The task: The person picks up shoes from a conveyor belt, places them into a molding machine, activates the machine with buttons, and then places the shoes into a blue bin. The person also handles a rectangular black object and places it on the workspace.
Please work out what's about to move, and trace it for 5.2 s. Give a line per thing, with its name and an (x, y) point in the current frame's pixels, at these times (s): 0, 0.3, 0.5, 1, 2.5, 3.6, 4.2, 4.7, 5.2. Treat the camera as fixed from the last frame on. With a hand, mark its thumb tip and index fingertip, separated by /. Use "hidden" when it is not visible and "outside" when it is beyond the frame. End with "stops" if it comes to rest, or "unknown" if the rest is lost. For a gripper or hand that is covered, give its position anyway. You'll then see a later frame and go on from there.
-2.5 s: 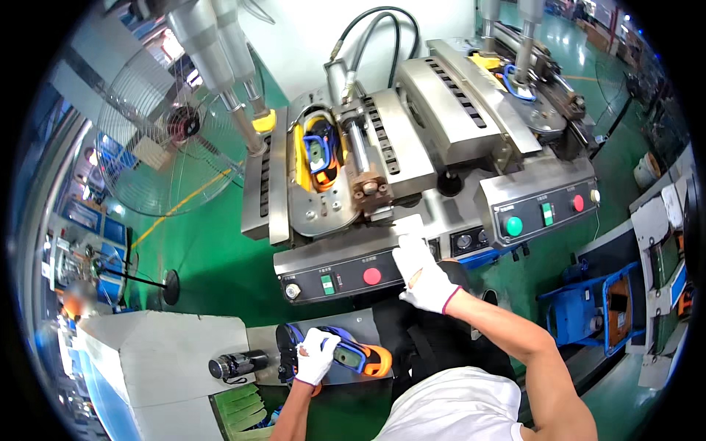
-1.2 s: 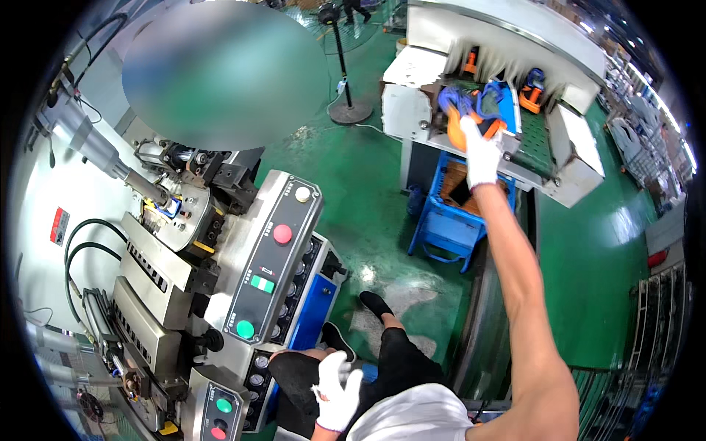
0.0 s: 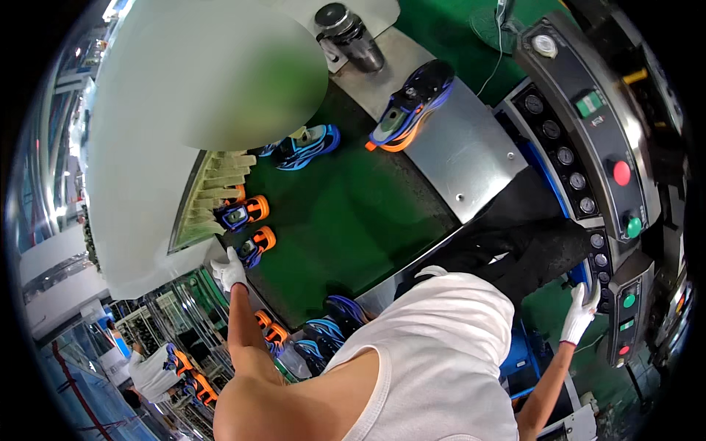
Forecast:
black, purple and orange sneaker: (256, 246) (256, 246) (269, 241) (481, 218) (594, 362) (686, 260) hidden hidden hidden
black, purple and orange sneaker: hidden hidden hidden hidden hidden (600, 261) (612, 349) outside outside
left hand: (232, 245)/(212, 256) (236, 245)/(232, 251) (250, 243)/(248, 246) (461, 223)/(467, 209) unknown
right hand: (582, 286)/(596, 280) (597, 268)/(612, 252) (595, 276)/(612, 259) (528, 295)/(568, 258) (580, 366)/(583, 365) unknown

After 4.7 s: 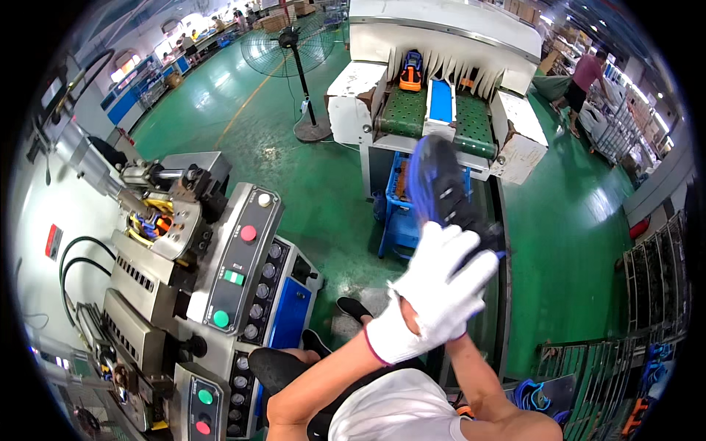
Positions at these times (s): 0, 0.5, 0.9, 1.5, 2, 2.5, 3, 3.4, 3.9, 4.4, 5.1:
black, purple and orange sneaker: (447, 198) (482, 118) (483, 102) hidden hidden (472, 89) stops
black, purple and orange sneaker: (127, 389) (127, 389) (127, 389) (127, 389) (127, 389) (127, 389) (137, 381) (142, 389) outside outside outside
black and light blue sneaker: outside outside outside outside outside outside (263, 382) (278, 363) (249, 364) (133, 366) (130, 394)
left hand: (465, 304)/(484, 264) (346, 371)/(339, 355) (307, 370)/(300, 359) outside outside outside (137, 385)/(123, 389) (125, 376)/(116, 387) outside outside outside
right hand: (422, 277)/(436, 256) (487, 119)/(503, 122) (474, 125)/(488, 116) (283, 363)/(266, 349) (279, 428)/(258, 426) outside (297, 396)/(277, 370) (313, 380)/(300, 348) (263, 379)/(255, 363) (125, 381)/(119, 372) (146, 415)/(129, 391)

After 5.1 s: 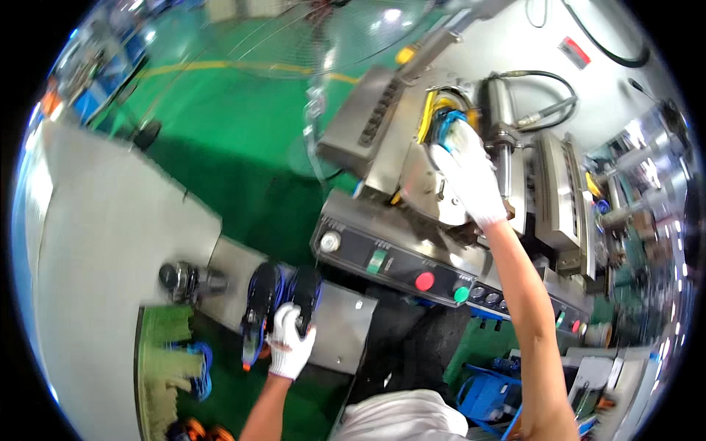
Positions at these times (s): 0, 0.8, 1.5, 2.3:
black, purple and orange sneaker: (302, 302) (308, 316) (308, 316) hidden
black and light blue sneaker: (449, 126) (489, 123) stops
black, purple and orange sneaker: hidden outside (283, 416) (516, 403)
left hand: (315, 330)/(301, 310) (196, 440)/outside (266, 407)/(259, 403) (554, 339)/(579, 319)
right hand: (443, 160)/(466, 136) (471, 329)/(480, 301) (410, 396)/(412, 365) (496, 421)/(504, 405)

